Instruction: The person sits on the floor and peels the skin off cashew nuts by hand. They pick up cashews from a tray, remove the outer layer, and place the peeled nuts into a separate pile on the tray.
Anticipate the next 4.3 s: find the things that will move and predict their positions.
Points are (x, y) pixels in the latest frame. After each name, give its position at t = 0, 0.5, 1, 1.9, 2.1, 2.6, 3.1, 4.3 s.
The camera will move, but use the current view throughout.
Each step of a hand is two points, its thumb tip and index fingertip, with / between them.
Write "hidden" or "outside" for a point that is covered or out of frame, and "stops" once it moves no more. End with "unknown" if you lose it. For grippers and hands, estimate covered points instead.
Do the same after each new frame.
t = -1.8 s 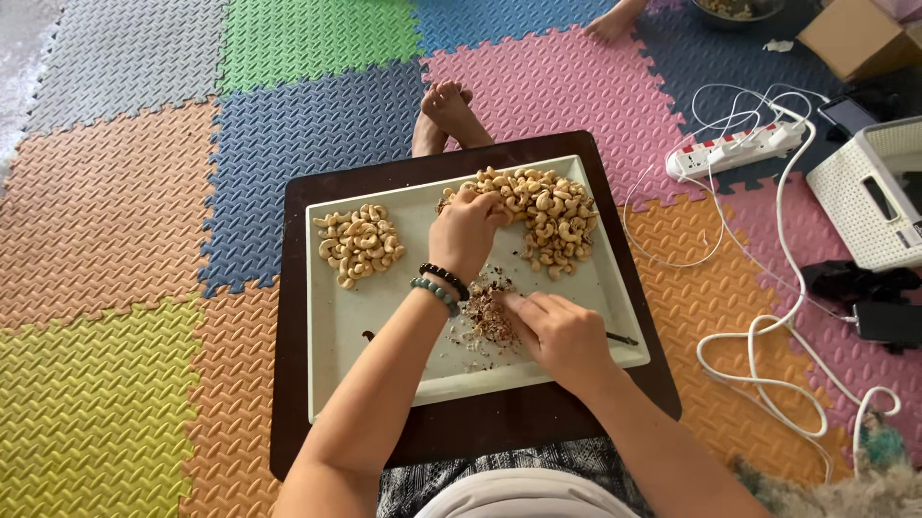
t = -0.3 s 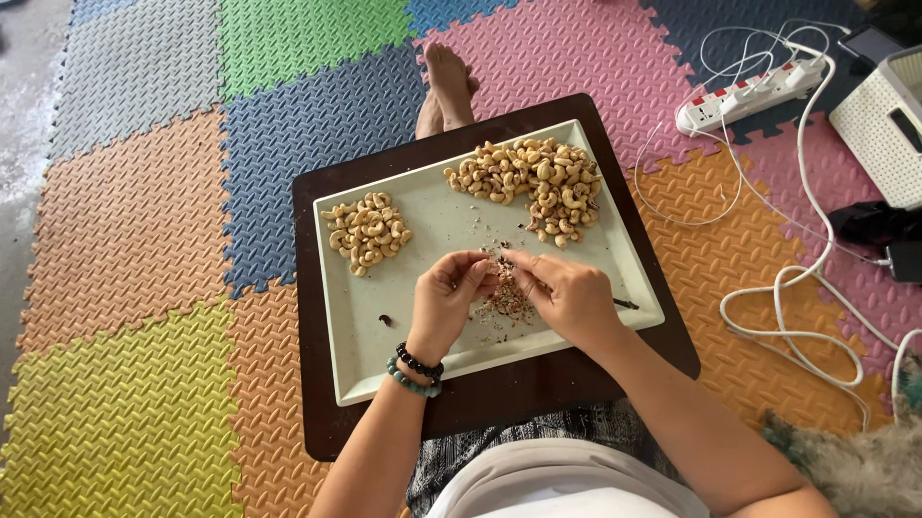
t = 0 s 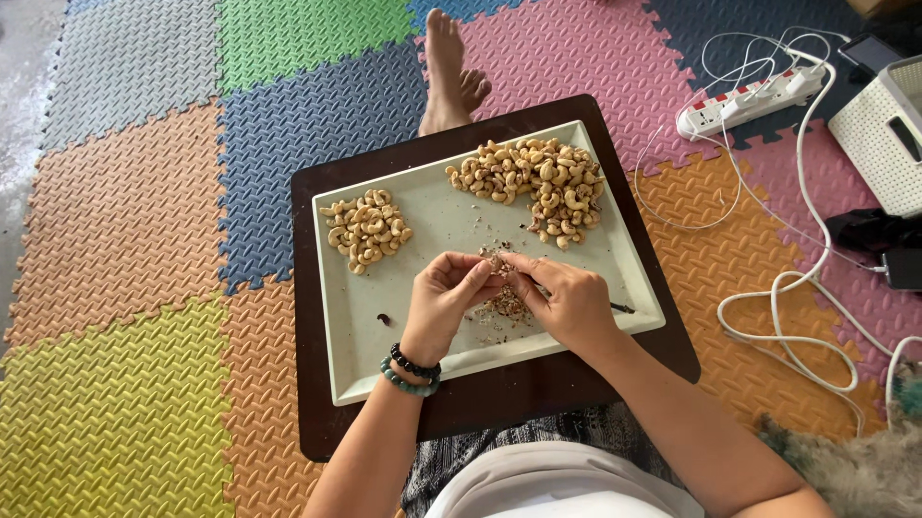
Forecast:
left hand: (486, 264)/(485, 263) (497, 281)/(489, 275) (490, 276)/(488, 268) (478, 271)/(484, 262) stops
right hand: (513, 274)/(500, 258) (506, 272)/(495, 261) (513, 274)/(504, 258) (506, 283)/(497, 280) (506, 283)/(499, 280) (508, 279)/(499, 272) stops

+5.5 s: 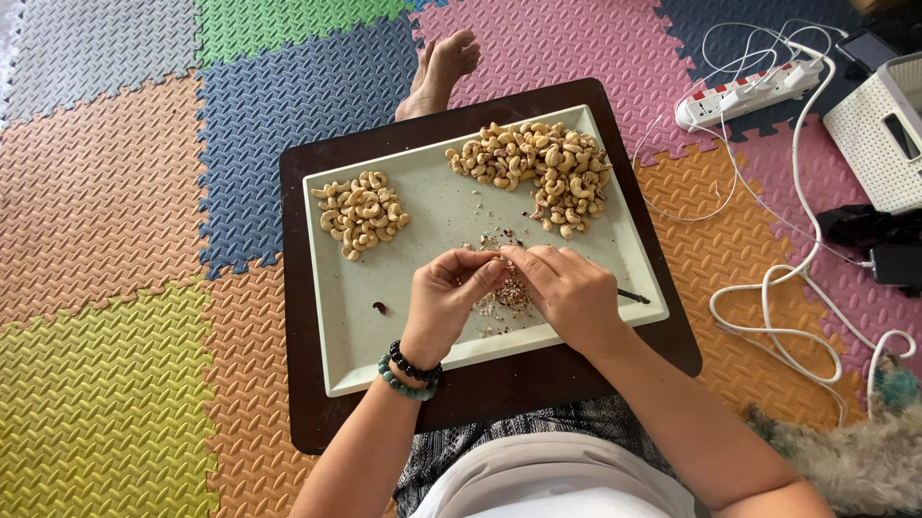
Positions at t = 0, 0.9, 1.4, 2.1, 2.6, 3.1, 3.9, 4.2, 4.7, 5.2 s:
left hand: (500, 265)/(498, 257) (506, 272)/(491, 248) (507, 276)/(493, 256) (506, 278)/(489, 261) (506, 277)/(492, 263) (506, 275)/(494, 254) (506, 273)/(496, 256) (441, 243)/(441, 231) (460, 170)/(465, 153) (482, 242)/(494, 231)

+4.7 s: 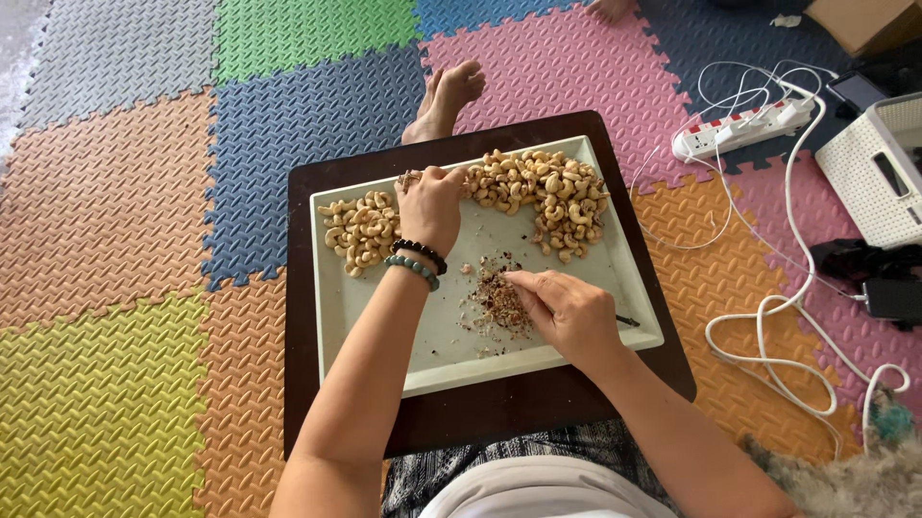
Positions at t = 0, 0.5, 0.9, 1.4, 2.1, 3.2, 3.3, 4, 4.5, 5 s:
left hand: (460, 192)/(466, 176) (480, 262)/(492, 252) (488, 281)/(489, 258) (494, 290)/(494, 263) (495, 297)/(492, 275) (497, 291)/(493, 276) (497, 291)/(494, 271) (492, 291)/(493, 270) (497, 293)/(494, 279) (505, 296)/(492, 278)
right hand: (518, 284)/(506, 277) (519, 275)/(514, 258) (506, 287)/(499, 281) (503, 288)/(499, 279) (510, 293)/(500, 273) (508, 288)/(493, 275) stops

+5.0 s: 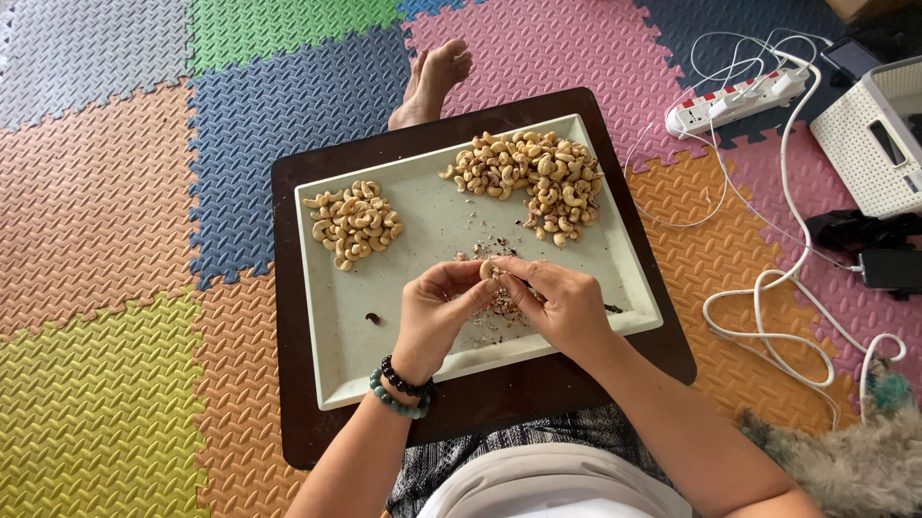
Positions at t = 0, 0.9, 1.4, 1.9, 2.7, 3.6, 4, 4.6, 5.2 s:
small black-handled knife: (612, 308) (618, 307) (633, 311) (615, 312) stops
cashew nut: hidden hidden (488, 202) (491, 264) (492, 270) (493, 273) (491, 272) stops
left hand: (501, 285)/(487, 267) (465, 195)/(469, 193) (488, 210)/(494, 193) (492, 279)/(491, 246) (500, 284)/(493, 264) (502, 285)/(495, 264) (502, 287)/(493, 266) (499, 279)/(494, 253) (491, 273)/(486, 255)
right hand: (498, 278)/(487, 260) (507, 280)/(499, 274) (529, 264)/(520, 251) (506, 276)/(503, 265) (502, 277)/(492, 270) (508, 272)/(497, 265) (508, 271)/(494, 265) (508, 268)/(498, 261) (507, 273)/(499, 258)

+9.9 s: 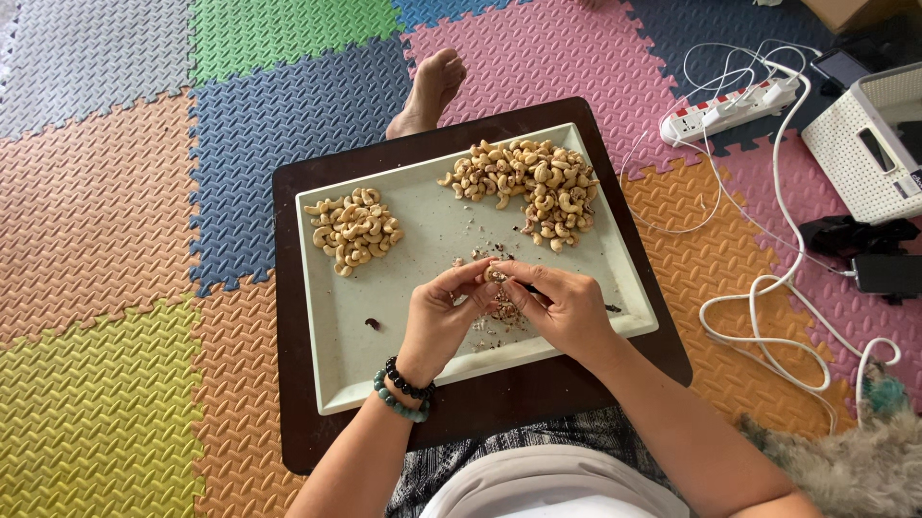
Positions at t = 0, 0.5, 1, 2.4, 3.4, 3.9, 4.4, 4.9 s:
left hand: (499, 289)/(494, 261) (499, 289)/(492, 269) (500, 289)/(493, 270) (480, 276)/(487, 260) (484, 278)/(488, 266) (480, 273)/(486, 261) (483, 274)/(484, 262) (489, 278)/(490, 265)

